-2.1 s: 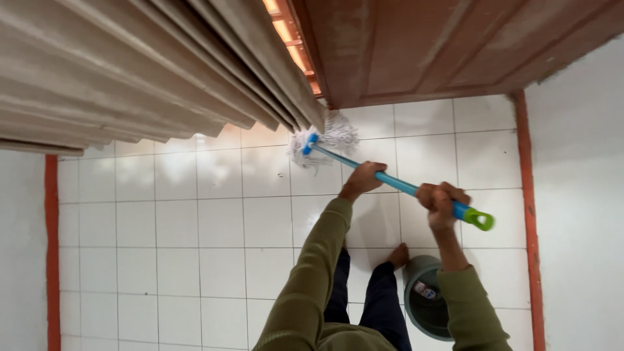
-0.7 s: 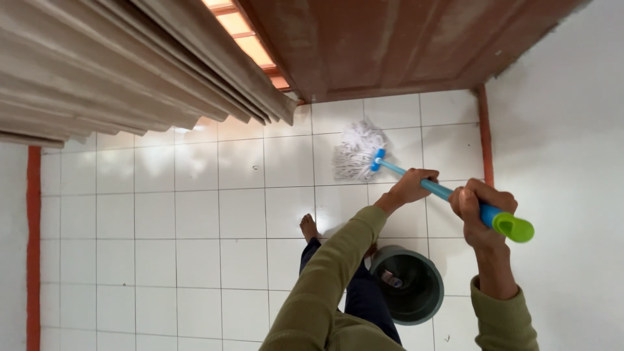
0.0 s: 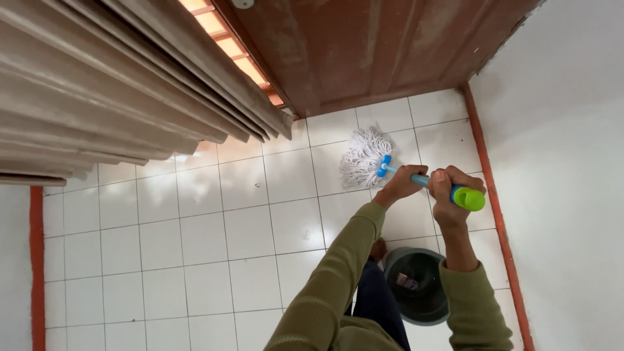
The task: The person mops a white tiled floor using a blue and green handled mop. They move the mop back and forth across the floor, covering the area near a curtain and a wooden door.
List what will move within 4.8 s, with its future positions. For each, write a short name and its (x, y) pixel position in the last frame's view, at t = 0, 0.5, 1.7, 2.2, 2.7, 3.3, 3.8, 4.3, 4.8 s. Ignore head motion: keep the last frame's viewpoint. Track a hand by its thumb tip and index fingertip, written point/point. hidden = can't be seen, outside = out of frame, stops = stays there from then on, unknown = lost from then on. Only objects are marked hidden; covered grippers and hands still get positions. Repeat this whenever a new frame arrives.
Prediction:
string mop with blue and green handle: (417, 179) (408, 184) (444, 194) (398, 187) (350, 184) (461, 179) (590, 187) (583, 208) (487, 209)
left hand: (423, 181)/(421, 180) (417, 184)/(414, 182) (447, 198)/(441, 198) (394, 190)/(394, 187) (343, 184)/(343, 182) (444, 176)/(440, 178) (557, 188)/(551, 190) (559, 213)/(560, 214) (473, 211)/(478, 203)
right hand: (438, 166)/(438, 197) (418, 173)/(420, 204) (508, 203)/(512, 223) (464, 191)/(460, 207) (380, 181)/(384, 200) (532, 173)/(539, 198) outside outside (578, 218)/(599, 236)

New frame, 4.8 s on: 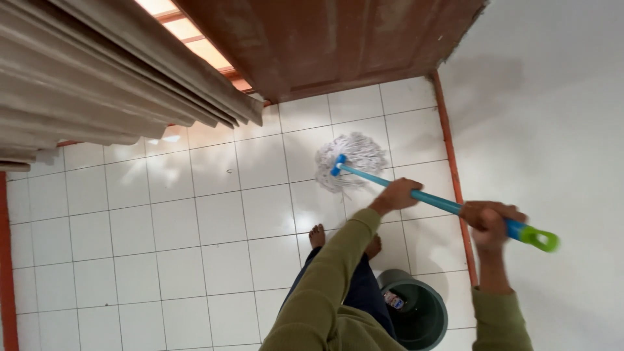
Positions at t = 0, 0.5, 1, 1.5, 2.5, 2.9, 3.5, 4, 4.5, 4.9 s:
string mop with blue and green handle: (422, 197) (328, 188) (319, 199) (398, 191) (471, 202) (401, 189) (301, 175) (239, 182) (247, 183) (322, 186)
left hand: (418, 199)/(424, 191) (332, 187)/(332, 184) (324, 194)/(320, 195) (403, 183)/(400, 180) (468, 206)/(469, 205) (402, 192)/(402, 193) (311, 179)/(313, 173) (250, 183)/(250, 180) (255, 182)/(256, 181) (328, 184)/(328, 182)
right hand: (485, 207)/(500, 223) (348, 192)/(353, 210) (343, 205)/(350, 224) (424, 189)/(435, 218) (529, 207)/(531, 230) (456, 195)/(463, 209) (330, 176)/(335, 190) (245, 185)/(252, 198) (250, 183)/(257, 198) (344, 182)/(348, 199)

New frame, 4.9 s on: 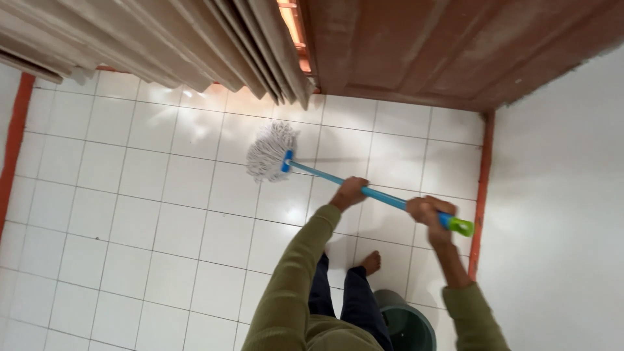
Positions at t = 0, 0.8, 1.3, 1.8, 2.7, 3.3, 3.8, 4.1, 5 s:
string mop with blue and green handle: (371, 193) (404, 211) (308, 185) (314, 187) (459, 238) (409, 229) (325, 209) (307, 205) (299, 215)
left hand: (367, 191)/(367, 189) (395, 213)/(396, 209) (309, 183)/(311, 172) (309, 186)/(313, 182) (447, 231)/(448, 231) (402, 223)/(399, 228) (330, 206)/(335, 200) (314, 201)/(320, 195) (307, 206)/(312, 200)
right hand: (417, 199)/(415, 218) (472, 226)/(470, 246) (335, 201)/(334, 207) (339, 195)/(334, 208) (532, 266)/(538, 291) (470, 253)/(473, 272) (354, 229)/(354, 249) (328, 224)/(328, 246) (312, 238)/(312, 260)

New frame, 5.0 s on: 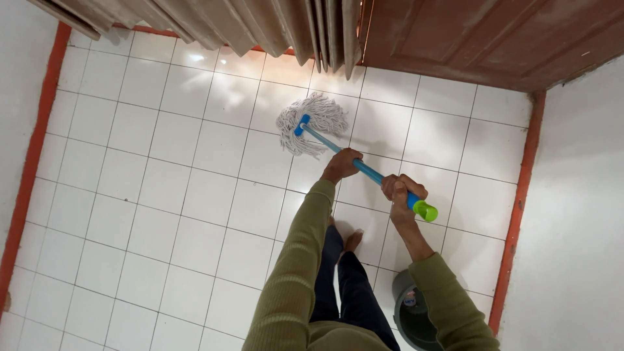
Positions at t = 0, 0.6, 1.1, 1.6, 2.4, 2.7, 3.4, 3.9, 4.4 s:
string mop with blue and green handle: (363, 167) (363, 163) (328, 151) (340, 143) (244, 106) (221, 107) (270, 128) (248, 126) (181, 96)
left hand: (360, 165)/(365, 161) (359, 162)/(360, 163) (327, 154)/(329, 150) (345, 145)/(340, 148) (257, 114)/(259, 115) (236, 112)/(235, 114) (283, 135)/(288, 132) (259, 133)/(264, 133) (200, 107)/(205, 106)
right hand: (396, 176)/(393, 200) (402, 170)/(397, 192) (354, 158)/(353, 178) (374, 147)/(378, 168) (248, 101)/(255, 115) (221, 98)/(224, 116) (287, 116)/(288, 138) (265, 120)/(261, 136) (178, 86)/(178, 101)

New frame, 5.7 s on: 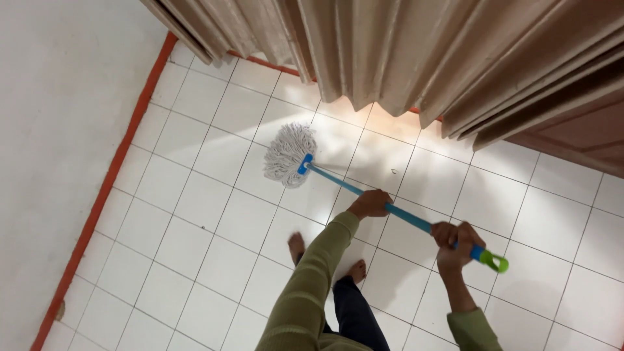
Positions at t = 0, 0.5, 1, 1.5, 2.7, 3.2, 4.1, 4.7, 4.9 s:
string mop with blue and green handle: (395, 211) (343, 183) (261, 145) (266, 162) (224, 133) (176, 112) (181, 161) (126, 118) (127, 120)
left hand: (388, 211)/(390, 210) (339, 186)/(342, 186) (268, 151)/(272, 147) (276, 163)/(280, 161) (236, 143)/(239, 139) (192, 123)/(194, 121) (209, 169)/(205, 169) (165, 123)/(163, 119) (166, 128)/(162, 123)
right hand: (463, 226)/(455, 243) (391, 200)/(385, 213) (272, 145)/(270, 160) (278, 161)/(280, 180) (228, 132)/(225, 144) (166, 105)/(164, 118) (153, 168)/(161, 183) (82, 122)/(87, 122) (89, 123)/(91, 118)

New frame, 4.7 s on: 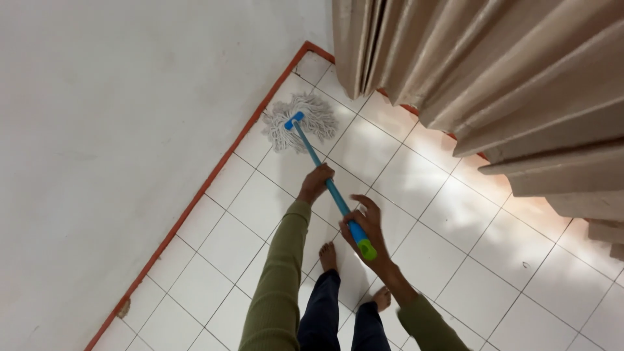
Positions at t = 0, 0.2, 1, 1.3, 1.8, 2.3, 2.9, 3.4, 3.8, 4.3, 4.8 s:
string mop with blue and green handle: (332, 188) (331, 189) (346, 272) (357, 252) (310, 199) (321, 240) (308, 264) (261, 183) (275, 240) (287, 242) (279, 211)
left hand: (338, 180)/(338, 175) (337, 185)/(336, 179) (357, 244)/(350, 253) (358, 240)/(360, 241) (324, 187)/(324, 185) (336, 224)/(333, 227) (318, 248)/(316, 249) (284, 171)/(282, 173) (301, 221)/(291, 227) (301, 231)/(299, 230) (302, 203)/(300, 193)
right hand: (341, 222)/(347, 223) (349, 225)/(343, 212) outside (374, 308)/(382, 318) (305, 232)/(309, 244) (324, 281)/(318, 286) (302, 321)/(300, 320) (241, 201)/(246, 215) (254, 274)/(263, 285) (272, 287)/(270, 287) (266, 248)/(266, 243)

